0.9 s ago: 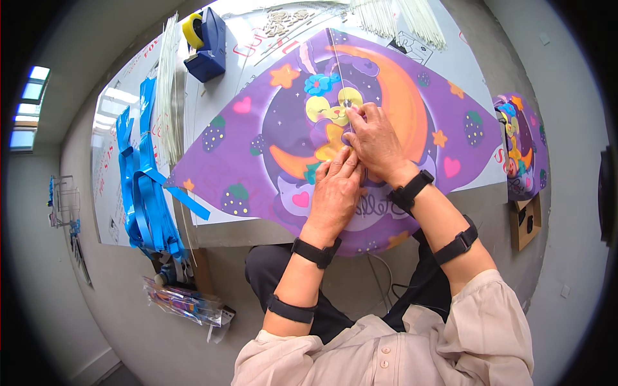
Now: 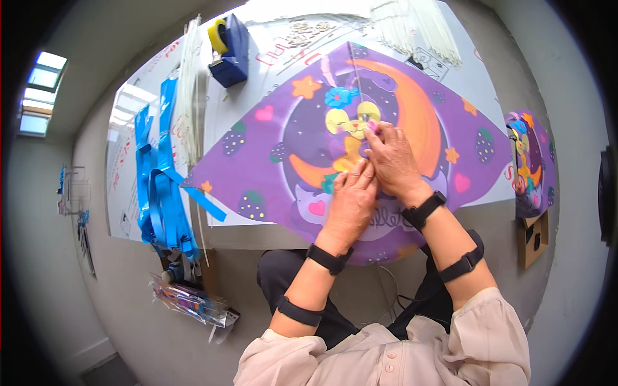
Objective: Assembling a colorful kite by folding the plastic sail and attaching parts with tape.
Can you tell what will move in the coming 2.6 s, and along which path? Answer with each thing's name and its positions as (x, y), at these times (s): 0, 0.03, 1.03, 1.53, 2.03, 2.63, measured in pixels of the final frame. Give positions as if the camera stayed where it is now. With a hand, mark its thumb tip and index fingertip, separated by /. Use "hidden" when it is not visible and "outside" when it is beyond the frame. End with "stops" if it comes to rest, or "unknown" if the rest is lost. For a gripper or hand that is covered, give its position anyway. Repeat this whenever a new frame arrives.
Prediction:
piece of clear tape: hidden hidden hidden (224, 64) (223, 70) (350, 101)
left hand: (374, 200)/(380, 172) (375, 197)/(381, 173) (217, 54)/(214, 55) (222, 68)/(220, 69) (224, 70)/(222, 70) (347, 96)/(345, 97)

